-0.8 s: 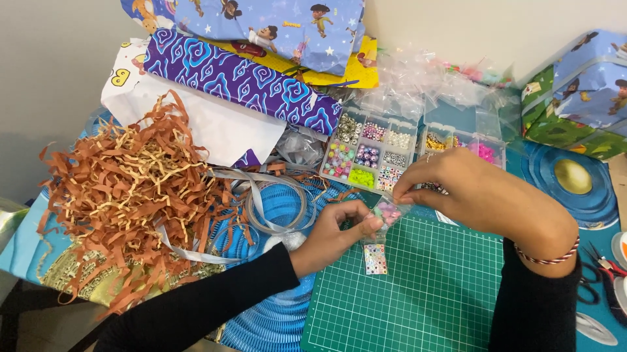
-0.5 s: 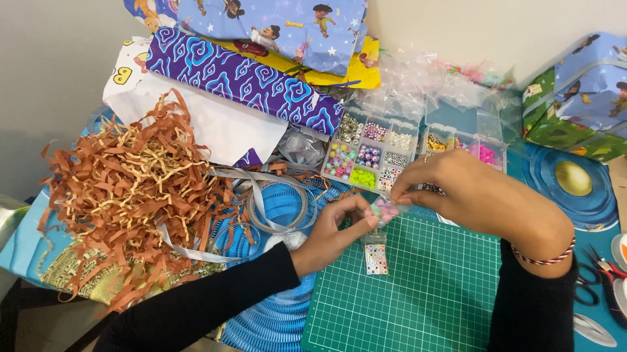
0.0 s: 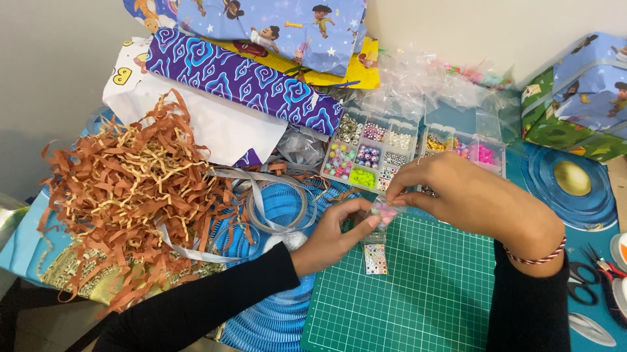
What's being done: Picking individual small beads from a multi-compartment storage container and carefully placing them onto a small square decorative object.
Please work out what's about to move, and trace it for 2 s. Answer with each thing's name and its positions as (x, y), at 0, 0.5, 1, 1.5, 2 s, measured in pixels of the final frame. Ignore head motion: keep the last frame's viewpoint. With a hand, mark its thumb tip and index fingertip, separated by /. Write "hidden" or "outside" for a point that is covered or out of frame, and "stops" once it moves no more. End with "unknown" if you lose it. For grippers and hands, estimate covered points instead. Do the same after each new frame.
small clear bag of pastel beads: (384, 212) (383, 216) (386, 226) (385, 256) (383, 251)
left hand: (377, 218)/(384, 219) (386, 232)/(394, 228) (382, 231)/(396, 209) (383, 251)/(402, 243) (377, 260)/(395, 247)
right hand: (394, 202)/(391, 207) (406, 203)/(397, 205) (400, 221)/(392, 222) (400, 243)/(395, 258) (385, 231)/(388, 226)

